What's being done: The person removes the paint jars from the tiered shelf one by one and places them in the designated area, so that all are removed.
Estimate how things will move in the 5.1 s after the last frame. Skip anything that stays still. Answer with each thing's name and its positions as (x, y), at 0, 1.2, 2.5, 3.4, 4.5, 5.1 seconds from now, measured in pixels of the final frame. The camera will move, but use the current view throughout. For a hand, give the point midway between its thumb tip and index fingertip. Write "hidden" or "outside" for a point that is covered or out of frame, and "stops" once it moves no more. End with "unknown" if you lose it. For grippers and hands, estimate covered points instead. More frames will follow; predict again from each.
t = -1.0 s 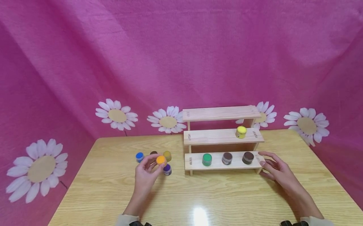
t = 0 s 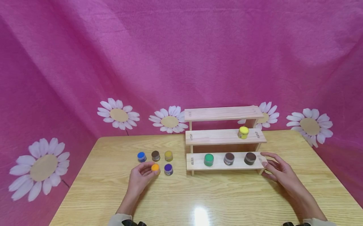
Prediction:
bright yellow paint jar: (243, 132) (243, 132) (243, 132) (243, 132) (243, 133) (233, 135)
left hand: (160, 165) (167, 156) (215, 145) (240, 130) (243, 130) (233, 133)

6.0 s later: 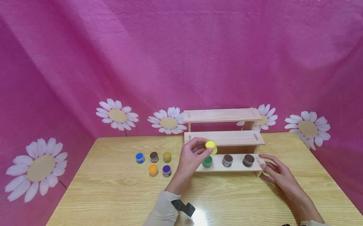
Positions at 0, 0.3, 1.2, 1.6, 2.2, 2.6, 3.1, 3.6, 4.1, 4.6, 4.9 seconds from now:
bright yellow paint jar: (211, 147) (201, 151) (171, 161) (153, 163) (140, 168) stops
left hand: (212, 144) (202, 147) (173, 158) (156, 160) (144, 165) (143, 166) (140, 163) (157, 157) (187, 158) (206, 158) (209, 156)

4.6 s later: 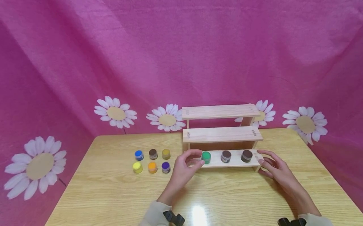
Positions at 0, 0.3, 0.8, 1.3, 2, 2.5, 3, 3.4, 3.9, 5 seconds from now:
green paint jar: (206, 158) (206, 158) (206, 157) (201, 160) (188, 173) (175, 182) (166, 183) stops
left hand: (204, 154) (208, 153) (209, 154) (204, 156) (192, 169) (179, 178) (170, 179) (170, 178) (173, 171) (204, 160)

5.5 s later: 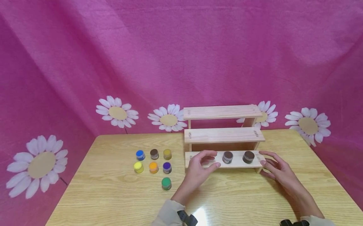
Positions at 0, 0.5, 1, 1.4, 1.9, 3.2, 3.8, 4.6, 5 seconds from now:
brown-lidded paint jar: (227, 157) (227, 157) (227, 157) (227, 157) (226, 159) (186, 166) (168, 170) (152, 181) (151, 182)
left hand: (219, 156) (227, 154) (231, 153) (230, 153) (228, 156) (190, 163) (173, 166) (157, 176) (156, 178)

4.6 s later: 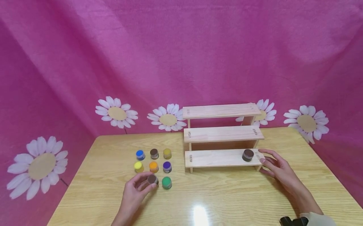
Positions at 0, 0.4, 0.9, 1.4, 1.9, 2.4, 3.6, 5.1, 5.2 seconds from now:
brown-lidded dark green paint jar: (248, 155) (248, 155) (248, 155) (248, 155) (248, 155) (248, 155) (248, 155) (241, 156) (239, 157)
left hand: (158, 176) (157, 178) (157, 175) (169, 168) (185, 166) (202, 159) (239, 149) (242, 154) (241, 154)

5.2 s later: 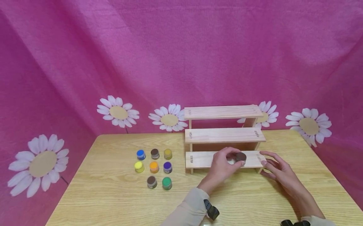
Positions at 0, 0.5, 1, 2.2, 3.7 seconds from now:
brown-lidded dark green paint jar: (240, 158) (232, 160) (222, 164) (174, 170) (134, 182)
left hand: (242, 156) (234, 157) (225, 161) (179, 167) (140, 177)

